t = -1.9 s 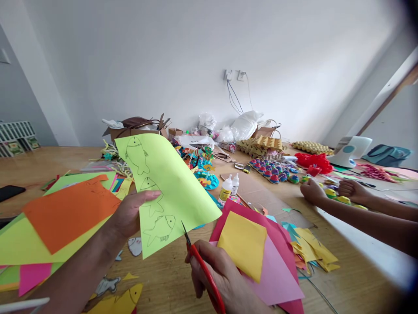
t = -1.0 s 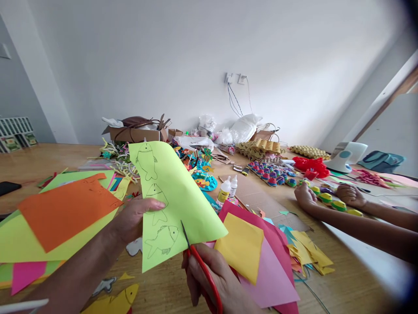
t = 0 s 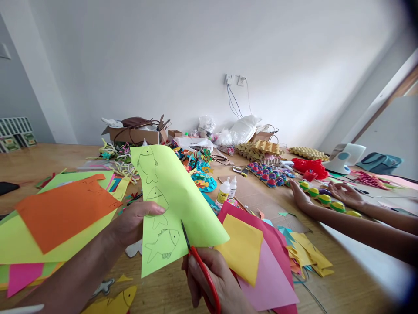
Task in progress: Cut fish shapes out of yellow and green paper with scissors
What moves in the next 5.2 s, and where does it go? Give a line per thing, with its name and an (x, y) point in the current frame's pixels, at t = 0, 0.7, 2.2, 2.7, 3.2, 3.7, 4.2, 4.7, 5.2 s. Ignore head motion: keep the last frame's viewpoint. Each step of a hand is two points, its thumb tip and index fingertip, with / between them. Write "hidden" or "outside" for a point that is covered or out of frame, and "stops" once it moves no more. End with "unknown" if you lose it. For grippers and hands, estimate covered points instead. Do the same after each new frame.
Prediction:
red-handled scissors: (195, 256) (196, 256) (195, 250) (195, 250) (195, 247) (194, 247) (190, 250) (196, 249) (198, 244)
green paper with several fish drawings: (165, 202) (166, 205) (167, 207) (168, 209) (169, 209) (169, 212) (163, 214) (164, 223) (170, 228)
left hand: (166, 211)/(176, 207) (171, 217)/(181, 201) (174, 221)/(183, 209) (173, 225)/(184, 211) (173, 228)/(185, 214) (176, 229)/(187, 215) (176, 201)/(179, 192) (178, 201)/(178, 191) (185, 209)/(187, 192)
right hand: (188, 249)/(185, 276) (188, 254)/(184, 278) (186, 239)/(186, 275) (186, 240)/(188, 270) (186, 235)/(184, 267) (186, 239)/(188, 267) (182, 243)/(189, 268) (189, 241)/(182, 278) (192, 238)/(173, 257)

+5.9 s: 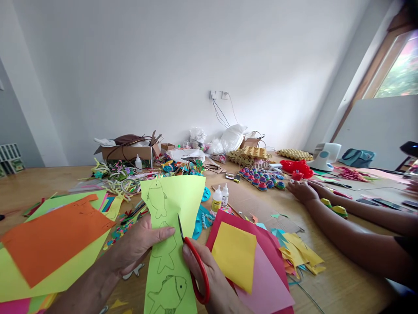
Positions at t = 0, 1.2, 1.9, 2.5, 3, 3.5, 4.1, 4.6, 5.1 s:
red-handled scissors: (189, 249) (190, 251) (190, 252) (190, 248) (191, 245) (193, 243) (193, 241) (202, 237) (222, 251)
green paper with several fish drawings: (167, 246) (170, 248) (168, 254) (166, 254) (165, 257) (168, 259) (170, 263) (172, 259) (166, 259)
left hand: (180, 229)/(183, 209) (173, 218)/(178, 202) (177, 219)/(184, 209) (178, 226)/(187, 215) (180, 230)/(189, 216) (183, 236)/(193, 225) (185, 240)/(194, 229) (184, 233)/(190, 224) (179, 232)/(183, 226)
right hand: (182, 245)/(168, 258) (181, 246)/(176, 267) (181, 246)/(178, 266) (182, 243)/(181, 263) (181, 239)/(180, 259) (184, 236)/(184, 258) (186, 233)/(184, 255) (195, 227)/(194, 247) (207, 257)/(217, 258)

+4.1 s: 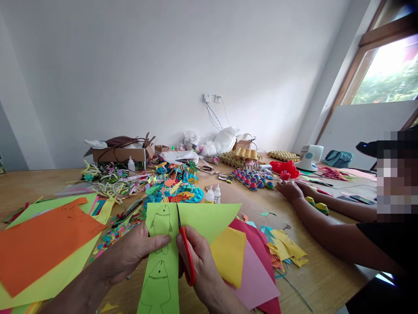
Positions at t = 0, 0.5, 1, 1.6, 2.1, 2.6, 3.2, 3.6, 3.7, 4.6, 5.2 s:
red-handled scissors: (184, 239) (193, 234) (212, 248) (220, 312) (236, 263) (280, 216) (242, 312) outside (251, 305) (218, 234) (208, 216)
green paper with several fish drawings: (161, 260) (163, 257) (158, 258) (145, 255) (152, 240) (142, 248) (132, 265) (140, 256) (140, 258) (152, 270) (163, 253)
plain green paper sheet: hidden (231, 276) (231, 276) (217, 290) (223, 307) (250, 247) (230, 265) (223, 275) (226, 263) (233, 252) (233, 252)
left hand: (175, 237)/(185, 227) (175, 232)/(182, 223) (171, 230)/(175, 225) (166, 217)/(168, 205) (164, 221)/(167, 219) (158, 213)/(161, 210) (156, 216)/(158, 210) (158, 216)/(158, 212) (159, 218)/(158, 214) (179, 233)/(168, 199) (173, 241)/(182, 224)
right hand: (177, 231)/(175, 253) (186, 225)/(185, 245) (198, 254)/(207, 255) outside/(222, 309) (244, 270)/(240, 268) (271, 220)/(275, 225) (243, 302)/(244, 311) (251, 308)/outside (249, 298)/(253, 313) (202, 236)/(205, 237) (196, 216)/(200, 218)

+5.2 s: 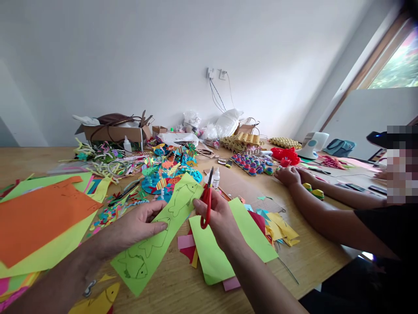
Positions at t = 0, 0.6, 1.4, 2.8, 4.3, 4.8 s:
red-handled scissors: (207, 200) (194, 253) (193, 253) (192, 264) (225, 247) (230, 227)
green paper with several fish drawings: (159, 234) (153, 227) (155, 233) (146, 264) (143, 296) (141, 305)
small green paper with one fish drawing: hidden hidden hidden hidden (192, 230) (207, 232)
left hand: (169, 222)/(179, 206) (168, 215)/(176, 197) (170, 224)/(177, 197) (164, 248)/(187, 225) (171, 275)/(196, 239) (168, 298)/(204, 248)
right hand: (194, 200)/(198, 201) (184, 250)/(194, 268) (180, 251)/(194, 271) (180, 263)/(197, 280) (209, 249)/(217, 257) (212, 232)/(219, 229)

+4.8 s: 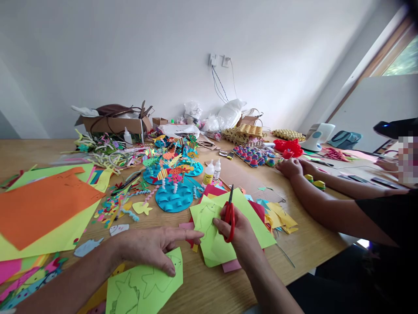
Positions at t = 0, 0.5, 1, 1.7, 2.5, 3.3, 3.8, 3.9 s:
red-handled scissors: (230, 215) (231, 220) (212, 216) (200, 257) (193, 260) (192, 263) stops
green paper with several fish drawings: (145, 283) (154, 259) (169, 237) (166, 213) (169, 215) (170, 223) stops
left hand: (170, 278)/(204, 233) (178, 233)/(190, 201) (180, 223)/(190, 198) (160, 222)/(181, 199) (163, 225)/(183, 201) (163, 234)/(187, 207) (165, 237)/(187, 210) (164, 238)/(187, 211)
right hand: (212, 219)/(219, 217) (219, 221)/(227, 227) (195, 220)/(204, 219) (192, 256)/(204, 268) (184, 256)/(197, 272) (180, 257)/(197, 274) (181, 261)/(197, 276) (181, 262)/(196, 277)

